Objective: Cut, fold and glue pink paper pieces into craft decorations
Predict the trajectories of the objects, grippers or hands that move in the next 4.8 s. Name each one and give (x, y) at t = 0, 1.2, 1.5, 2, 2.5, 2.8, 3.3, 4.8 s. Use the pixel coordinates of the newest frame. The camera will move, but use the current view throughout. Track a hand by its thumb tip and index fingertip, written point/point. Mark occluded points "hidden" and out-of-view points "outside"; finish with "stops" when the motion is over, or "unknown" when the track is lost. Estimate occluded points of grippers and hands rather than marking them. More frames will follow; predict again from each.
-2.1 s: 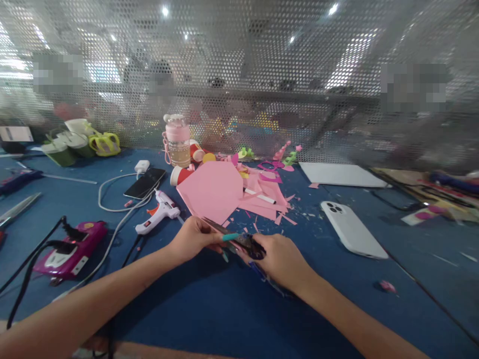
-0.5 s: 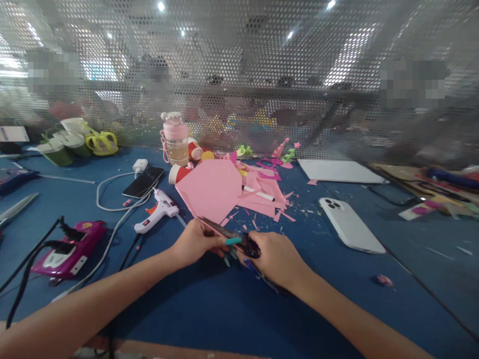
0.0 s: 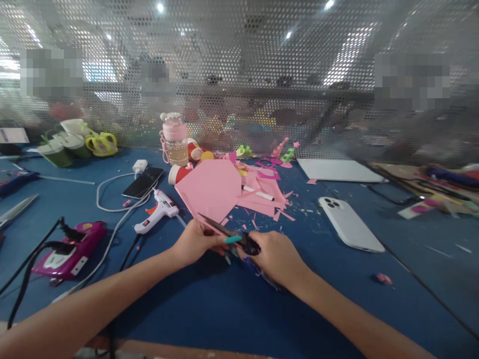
blue-handled scissors: (245, 243) (266, 223) (268, 224) (270, 235) (274, 223) (270, 228) stops
thin pink paper strip: (222, 236) (221, 224) (221, 224) (225, 219) (217, 212) (217, 212) (219, 218) (220, 218)
left hand: (238, 242)/(233, 240) (233, 229)/(228, 226) (233, 230)/(228, 227) (211, 204)/(211, 219) (201, 198)/(201, 212) (202, 197)/(201, 211) (206, 198)/(204, 213) (206, 201)/(205, 212)
right hand: (238, 245)/(249, 252) (246, 220)/(258, 250) (245, 221)/(254, 241) (250, 233)/(254, 241) (260, 224)/(279, 230) (259, 229)/(278, 232) stops

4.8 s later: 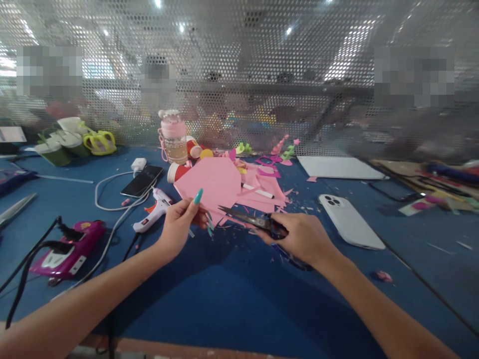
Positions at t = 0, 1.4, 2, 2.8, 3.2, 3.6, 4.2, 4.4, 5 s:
blue-handled scissors: (268, 225) (258, 230) (270, 222) (274, 223) (288, 216) (284, 210) (280, 211) (277, 213) (281, 215)
thin pink paper strip: (219, 216) (223, 220) (221, 215) (215, 207) (212, 201) (232, 213) (239, 222) (239, 226) (223, 191)
left hand: (205, 199)/(204, 210) (210, 205)/(210, 216) (207, 201)/(208, 214) (201, 196)/(202, 209) (196, 191)/(199, 202) (215, 203)/(215, 213) (219, 226)/(227, 215) (224, 230)/(228, 225) (198, 207)/(205, 197)
right hand: (256, 227)/(276, 233) (245, 230)/(266, 234) (256, 221)/(272, 229) (258, 221)/(275, 232) (266, 211)/(281, 229) (270, 209)/(261, 222) (257, 208)/(269, 234) (252, 210)/(265, 229) (263, 212)/(272, 220)

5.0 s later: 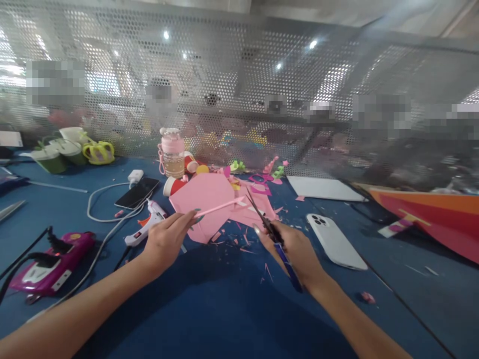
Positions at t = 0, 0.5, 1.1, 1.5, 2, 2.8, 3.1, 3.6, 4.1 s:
blue-handled scissors: (272, 233) (269, 236) (267, 237) (263, 240) (267, 241) (267, 238) (258, 241) (249, 248) (248, 247)
thin pink paper strip: (219, 207) (221, 207) (224, 215) (223, 216) (223, 218) (225, 223) (228, 254) (221, 249) (218, 240)
left hand: (194, 222)/(201, 213) (197, 224)/(201, 216) (200, 226)/(201, 220) (201, 228)/(203, 221) (201, 228)/(204, 220) (206, 231)/(205, 226) (209, 240)/(213, 239) (203, 231)/(211, 221) (226, 247)/(228, 246)
right hand: (256, 230)/(264, 238) (256, 232)/(256, 253) (254, 232)/(255, 253) (248, 240)/(255, 254) (247, 238)/(261, 258) (256, 231)/(250, 249) (245, 233)/(240, 257) (226, 261)/(232, 268) (224, 255)/(228, 257)

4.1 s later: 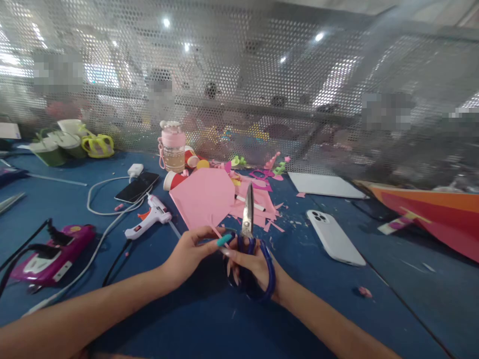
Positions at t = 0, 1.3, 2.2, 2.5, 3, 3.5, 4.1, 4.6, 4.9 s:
blue-handled scissors: (247, 241) (259, 239) (256, 235) (251, 227) (243, 223) (240, 224) (239, 220) (243, 226) (245, 224)
thin pink paper strip: (218, 234) (220, 224) (218, 220) (213, 218) (207, 220) (206, 218) (206, 215) (211, 218) (212, 218)
left hand: (225, 241)/(227, 240) (211, 236)/(217, 237) (209, 231)/(215, 232) (208, 225)/(210, 233) (206, 226)/(203, 237) (206, 223)/(204, 234) (205, 221)/(203, 231) (205, 226)/(208, 235) (205, 225)/(204, 238)
right hand: (223, 248)/(228, 251) (244, 240)/(257, 256) (240, 237)/(261, 258) (235, 233)/(260, 254) (226, 227)/(256, 249) (223, 229)/(255, 251) (222, 225)/(249, 244) (239, 206)/(239, 247) (223, 226)/(247, 245)

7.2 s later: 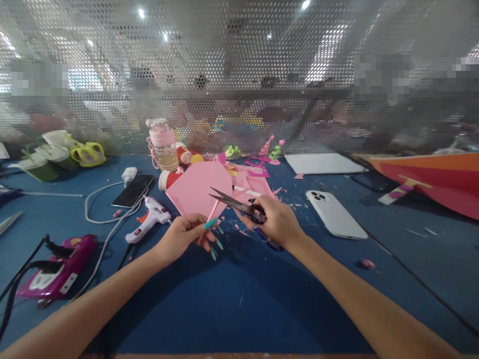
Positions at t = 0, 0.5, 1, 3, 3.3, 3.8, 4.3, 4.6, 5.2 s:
blue-handled scissors: (249, 210) (248, 211) (247, 216) hidden (238, 200) (251, 206) (253, 200) (260, 206) (259, 205)
thin pink paper strip: (213, 212) (212, 213) (207, 207) (202, 211) (198, 207) (198, 210) (203, 210) (204, 210) (207, 208)
left hand: (217, 225)/(210, 231) (216, 225)/(211, 230) (210, 220)/(205, 224) (204, 221)/(202, 229) (204, 217)/(201, 225) (206, 219)/(199, 225) (207, 221)/(203, 227) stops
right hand: (239, 213)/(255, 213) (240, 214)/(253, 213) (228, 216)/(247, 227) unknown

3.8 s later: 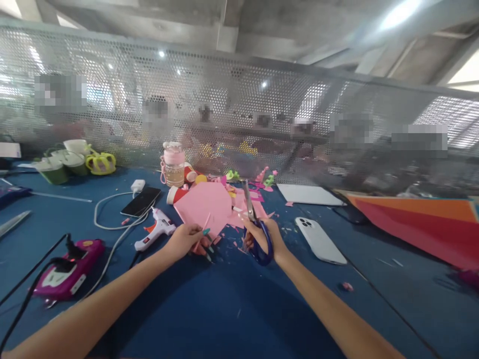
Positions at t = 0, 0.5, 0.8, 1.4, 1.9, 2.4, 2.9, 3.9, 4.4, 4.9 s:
blue-handled scissors: (254, 223) (255, 218) (261, 224) (258, 225) (266, 226) stops
thin pink paper strip: (206, 223) (210, 224) (211, 224) (214, 222) (224, 234) (229, 245) (230, 230) (232, 237) (232, 236) (242, 245)
large pink paper sheet: (204, 206) (204, 206) (204, 206) (204, 206) (204, 206) (204, 206) (210, 209) (235, 216) stops
left hand: (212, 232)/(206, 237) (214, 234)/(209, 239) (215, 233)/(210, 239) (218, 234)/(212, 240) (224, 245)/(221, 253) (219, 252)/(220, 260) (204, 231)/(202, 210) (207, 212)/(206, 202) (215, 210)/(218, 212) (234, 243)/(226, 238)
right hand: (237, 218)/(247, 236) (243, 223)/(242, 227) (251, 226)/(239, 224) (257, 231)/(259, 230) (246, 222)/(247, 235) (231, 234)/(245, 248) (245, 220)/(253, 238) (244, 223)/(250, 240) (241, 227)/(248, 242) (253, 222)/(249, 234)

